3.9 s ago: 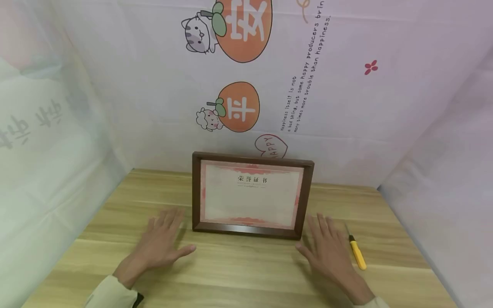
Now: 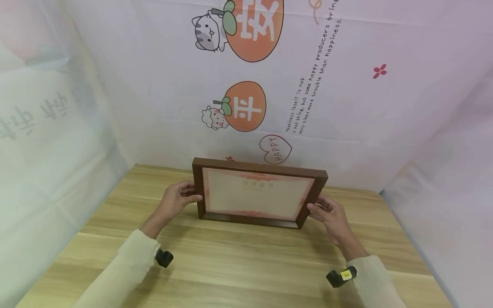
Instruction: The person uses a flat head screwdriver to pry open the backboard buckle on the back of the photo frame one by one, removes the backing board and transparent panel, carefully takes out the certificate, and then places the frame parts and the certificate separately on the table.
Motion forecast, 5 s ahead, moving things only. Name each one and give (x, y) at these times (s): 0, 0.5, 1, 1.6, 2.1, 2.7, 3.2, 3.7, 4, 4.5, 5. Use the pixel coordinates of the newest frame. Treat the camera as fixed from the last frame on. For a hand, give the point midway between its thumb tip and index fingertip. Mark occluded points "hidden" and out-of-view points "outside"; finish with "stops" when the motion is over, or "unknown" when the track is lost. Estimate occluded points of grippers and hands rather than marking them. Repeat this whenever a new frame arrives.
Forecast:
brown wooden photo frame: (257, 193) (256, 195) (256, 196) (256, 198) (256, 199) (255, 202) (256, 209) (253, 216) (252, 218) (248, 230) (250, 233)
left hand: (207, 193) (206, 195) (203, 195) (194, 189) (196, 191) (196, 190) (196, 194) (197, 200) (197, 204) (202, 213) (202, 216)
right hand: (313, 200) (312, 201) (312, 204) (313, 206) (320, 204) (322, 204) (318, 209) (313, 216) (312, 217) (306, 228) (308, 230)

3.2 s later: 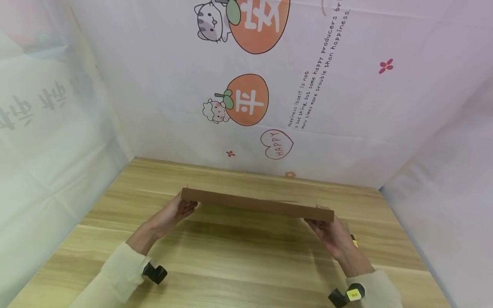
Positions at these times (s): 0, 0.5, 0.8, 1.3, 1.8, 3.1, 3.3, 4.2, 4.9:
brown wooden photo frame: (257, 204) (254, 212) (254, 214) (249, 226) stops
left hand: (196, 189) (197, 195) (198, 199) (202, 208) (202, 212) (207, 219) stops
right hand: (319, 205) (315, 212) (313, 213) (306, 224) (308, 226) (305, 226) (305, 225) (308, 231) (349, 228)

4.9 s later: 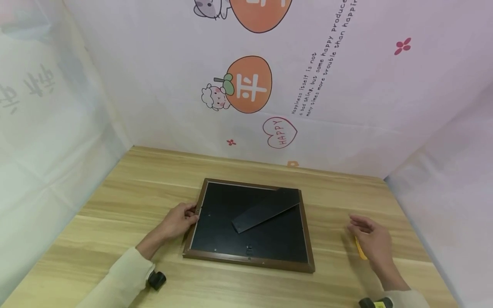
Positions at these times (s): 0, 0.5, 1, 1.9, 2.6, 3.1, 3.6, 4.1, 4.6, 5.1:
yellow-handled flat head screwdriver: (358, 244) (358, 236) (353, 233) (299, 214) (262, 211) (246, 208) (233, 208) (226, 208) (224, 208) (222, 207)
right hand: (354, 222) (361, 234) (359, 236) (306, 215) (269, 213) (253, 209) (241, 209) (235, 209) (232, 208) (230, 208)

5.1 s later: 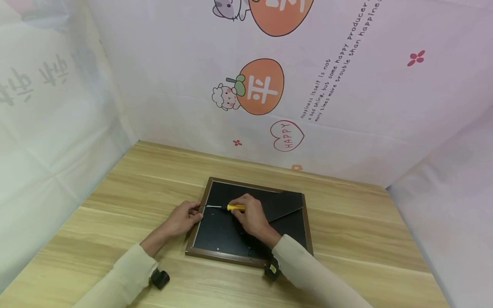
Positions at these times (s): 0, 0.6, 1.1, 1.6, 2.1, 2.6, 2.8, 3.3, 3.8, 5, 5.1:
yellow-handled flat head screwdriver: (229, 207) (229, 205) (228, 204) (223, 202) (214, 193) (205, 190) (210, 190) (221, 197) (217, 196) (237, 205) (237, 208)
left hand: (208, 210) (207, 209) (207, 210) (207, 210) (210, 210) (209, 211) (208, 211) (208, 210) (208, 209) (216, 180) (222, 178)
right hand: (235, 208) (235, 203) (235, 202) (226, 201) (212, 194) (203, 192) (207, 192) (225, 196) (219, 196) (244, 204) (246, 208)

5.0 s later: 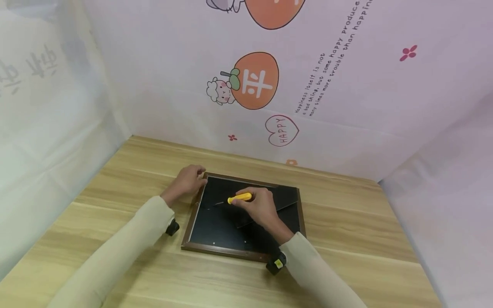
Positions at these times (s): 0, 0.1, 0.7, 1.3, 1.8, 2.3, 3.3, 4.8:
brown wooden photo frame: (247, 216) (247, 216) (248, 217) (246, 218) (244, 220) (244, 222) (241, 225) (239, 214)
yellow-handled flat head screwdriver: (232, 200) (232, 203) (234, 215) (237, 217) (241, 219) (244, 219) (248, 214) (247, 212)
left hand: (211, 175) (217, 173) (230, 177) (227, 178) (222, 181) (219, 182) (207, 184) (191, 199)
right hand: (239, 199) (241, 203) (243, 217) (247, 219) (251, 220) (254, 221) (258, 216) (258, 213)

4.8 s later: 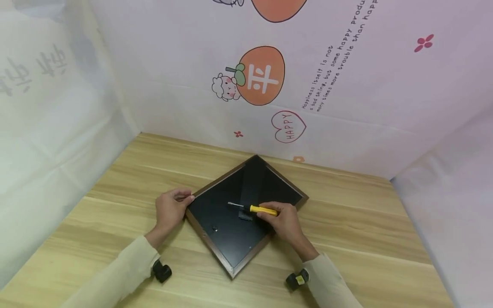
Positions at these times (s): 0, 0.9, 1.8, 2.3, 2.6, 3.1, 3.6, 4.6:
yellow-handled flat head screwdriver: (253, 209) (251, 208) (250, 207) (247, 201) (247, 200) (251, 197) (258, 198) (263, 198)
left hand: (197, 195) (197, 216) (200, 232) (203, 235) (203, 237) (201, 223) (205, 178) (226, 158)
right hand: (264, 211) (262, 211) (260, 209) (258, 203) (257, 201) (261, 200) (268, 200) (273, 201)

